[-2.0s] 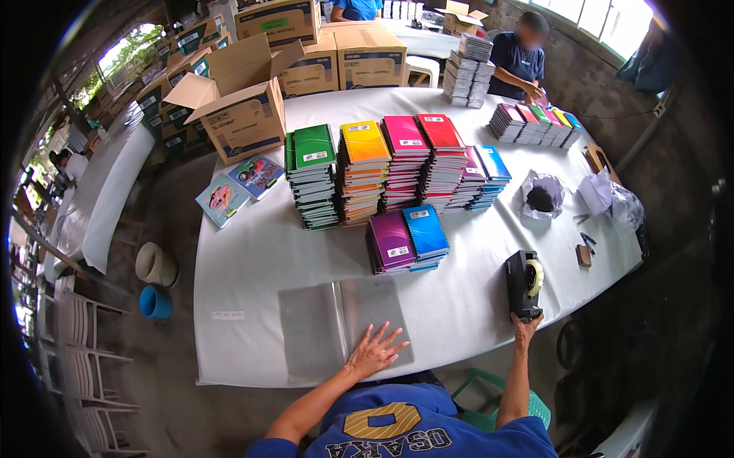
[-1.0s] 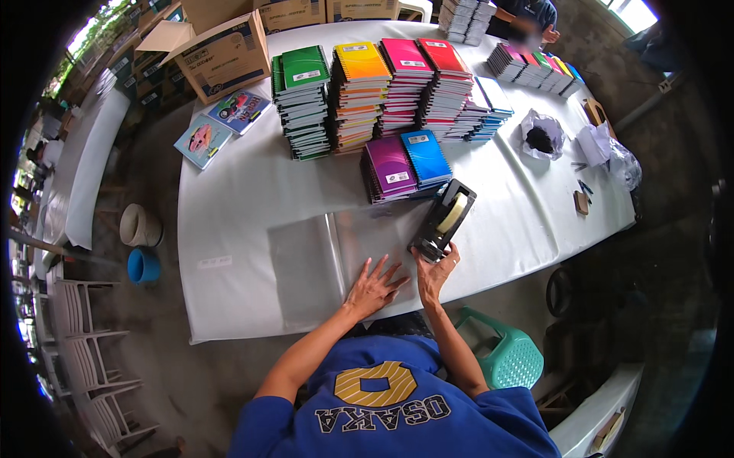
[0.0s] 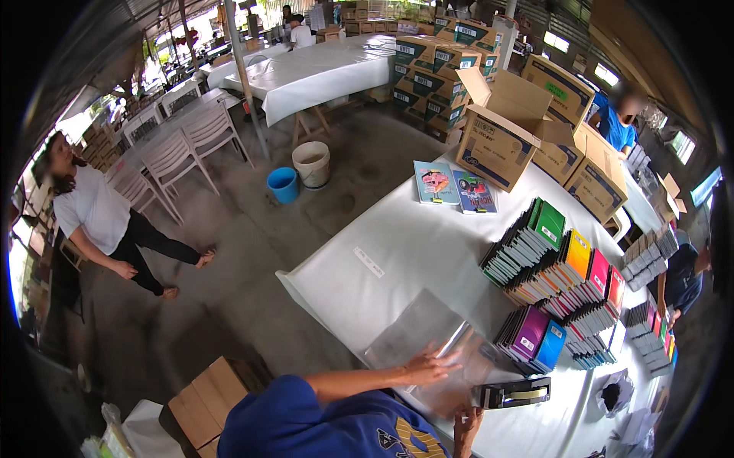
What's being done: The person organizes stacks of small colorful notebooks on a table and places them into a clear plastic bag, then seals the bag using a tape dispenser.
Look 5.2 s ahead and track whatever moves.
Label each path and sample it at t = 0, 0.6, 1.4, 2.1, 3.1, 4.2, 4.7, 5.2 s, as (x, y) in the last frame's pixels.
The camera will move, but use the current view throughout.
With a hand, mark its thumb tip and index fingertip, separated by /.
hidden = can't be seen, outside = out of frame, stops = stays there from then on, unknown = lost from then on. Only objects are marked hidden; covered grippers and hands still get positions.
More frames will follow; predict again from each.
purple spiral notebook: (611, 330) (611, 330) (611, 330) (607, 328) (559, 347) (508, 331) hidden hidden
blue spiral notebook: (550, 345) (550, 345) (550, 345) (550, 345) (550, 345) (512, 338) (485, 323) (496, 329)
purple spiral notebook: (530, 332) (530, 332) (530, 332) (530, 332) (530, 332) (530, 332) (522, 330) (545, 322)
left hand: (442, 380)/(459, 370) (429, 372)/(443, 357) (438, 378)/(457, 363) (441, 391)/(459, 372) (491, 351)/(501, 351) (492, 323)/(504, 327) (487, 314)/(488, 312) (494, 312)/(499, 316)
right hand: (459, 415)/(464, 412) (458, 416)/(464, 409) (551, 395)/(551, 391) (593, 346)/(598, 334) (551, 372)/(558, 360) (521, 353)/(522, 353) (511, 359)/(515, 338) (528, 357)/(534, 337)

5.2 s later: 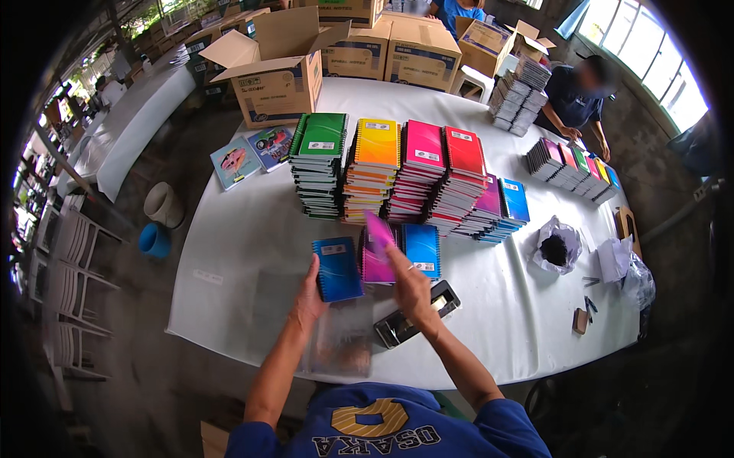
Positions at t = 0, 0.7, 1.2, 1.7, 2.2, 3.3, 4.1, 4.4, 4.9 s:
red spiral notebook: (464, 151) (468, 157) (455, 158) (368, 229) hidden hidden hidden hidden hidden
pink spiral notebook: (424, 144) (424, 144) (424, 144) (424, 144) (356, 227) (322, 247) hidden hidden hidden
yellow spiral notebook: (377, 143) (377, 143) (377, 143) (377, 143) (377, 143) (295, 229) hidden hidden hidden
green spiral notebook: (322, 135) (322, 135) (322, 135) (322, 135) (322, 135) (325, 133) (313, 252) (317, 259) hidden
purple spiral notebook: (377, 264) (377, 264) (377, 264) (377, 264) (377, 264) (377, 264) (377, 264) (371, 250) (346, 265)
left hand: (319, 256)/(338, 253) (361, 219)/(380, 223) (358, 213)/(389, 213) (352, 215)/(366, 211) (344, 218)/(360, 217) (270, 222)/(293, 216) (296, 249)/(313, 243) (297, 253)/(315, 250) (323, 258)/(343, 253)
right hand: (392, 279)/(379, 258) (464, 184)/(462, 172) (470, 186)/(464, 174) (426, 170)/(425, 152) (379, 256)/(368, 247) (345, 154)/(328, 139) (373, 277)/(373, 251) (385, 271)/(377, 248) (421, 248)/(444, 238)

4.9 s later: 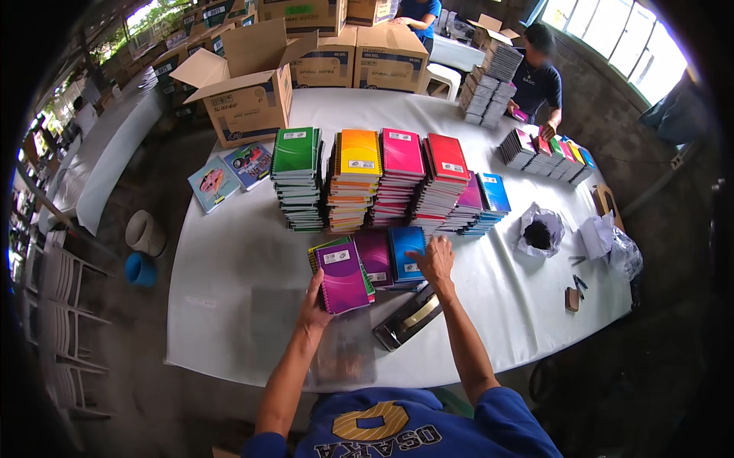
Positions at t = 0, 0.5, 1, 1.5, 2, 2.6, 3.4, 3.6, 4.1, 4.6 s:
bundle of colorful notebooks: hidden hidden hidden hidden (365, 329) (316, 338) (316, 348) stops
blue spiral notebook: (408, 253) (380, 263) (397, 262) (391, 266) hidden hidden hidden hidden hidden hidden
blue spiral notebook: (494, 192) (494, 192) (490, 192) (493, 196) (368, 333) hidden hidden hidden hidden hidden
left hand: (316, 271)/(335, 265) (344, 264)/(358, 260) (370, 261)/(382, 258) (361, 268)/(373, 263) (346, 335)/(351, 303) (317, 356)/(296, 305) (293, 340)/(306, 316) (292, 346)/(305, 316) (293, 352)/(301, 312) (308, 369)/(304, 329)
right hand: (409, 251)/(430, 240) (388, 267)/(405, 267) (489, 205)/(508, 207) (513, 213)/(513, 207) (375, 344)/(377, 300) (316, 359)/(330, 316) (318, 369)/(329, 332) stops

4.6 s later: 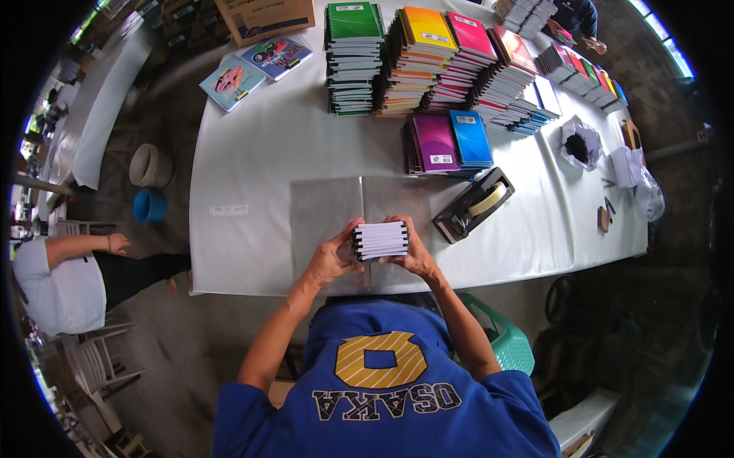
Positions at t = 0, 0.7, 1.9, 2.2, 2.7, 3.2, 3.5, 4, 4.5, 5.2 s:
bundle of colorful notebooks: (381, 240) (375, 229) (365, 229) (365, 229) (365, 229) (365, 227) (364, 229) (362, 231) (361, 231) (355, 231)
left hand: (367, 268)/(360, 220) (353, 239)/(347, 209) (325, 230)/(322, 209) (323, 237)/(327, 218) (324, 237)/(327, 219) (364, 224)/(341, 197) (366, 222)/(336, 199) (358, 224)/(333, 202) (354, 225)/(330, 202) (311, 277)/(299, 253)
right hand: (378, 265)/(389, 220) (375, 247)/(385, 207) (419, 258)/(438, 257) (421, 256)/(440, 257) (426, 262)/(431, 262) (365, 266)/(363, 259) (380, 263)/(376, 246) (423, 264)/(415, 251) (383, 255)/(367, 245) (376, 254)/(361, 245)

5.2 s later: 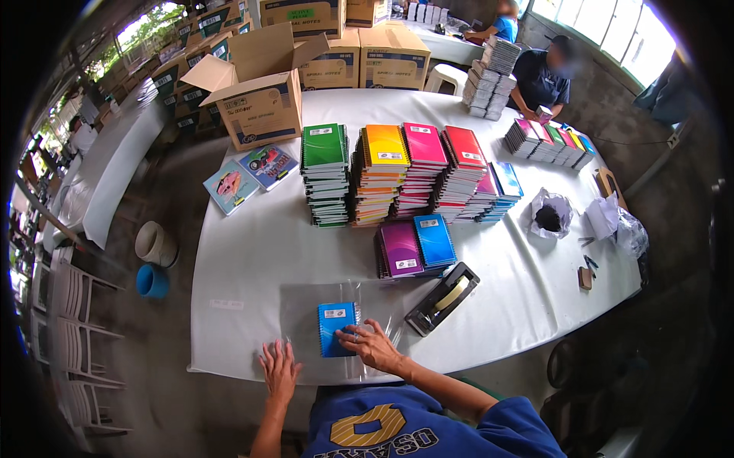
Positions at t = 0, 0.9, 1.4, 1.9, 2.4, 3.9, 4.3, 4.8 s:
left hand: (300, 367)/(289, 345) (315, 369)/(308, 347) (340, 375)/(335, 352) (300, 330)/(287, 314) (317, 321)/(342, 279) (344, 322)/(358, 317) (347, 322)/(378, 297) (342, 321)/(381, 286)
right hand: (356, 348)/(342, 341) (345, 349)/(340, 341) (332, 341)/(339, 338) (337, 341)/(343, 333) (334, 344)/(342, 343) (365, 351)/(353, 343) (371, 352)/(363, 337) (437, 316)/(435, 319)

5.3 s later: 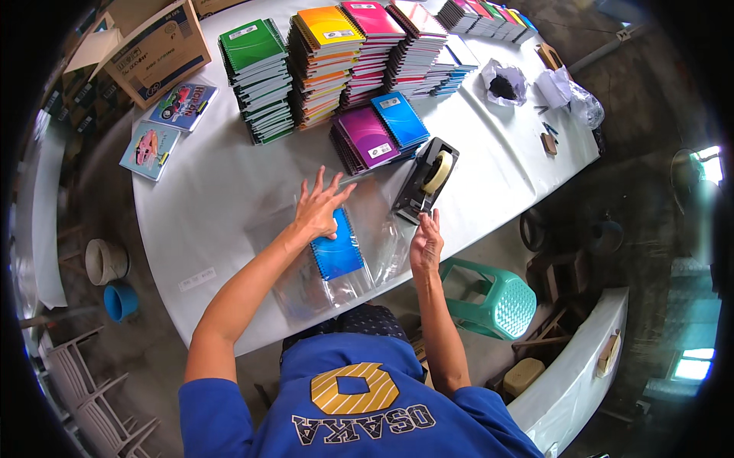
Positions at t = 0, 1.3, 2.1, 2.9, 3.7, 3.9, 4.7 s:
left hand: (328, 238)/(353, 184) (332, 240)/(330, 182) (332, 283)/(309, 237) (329, 269)/(326, 250) (326, 250)/(332, 237) (327, 259)/(328, 240) (322, 275)/(335, 242)
right hand: (425, 218)/(423, 215) (339, 245)/(362, 229) (348, 272)/(351, 225) (346, 271)/(345, 245) (345, 244)/(336, 235) (344, 243)/(333, 238) (424, 197)/(422, 199)

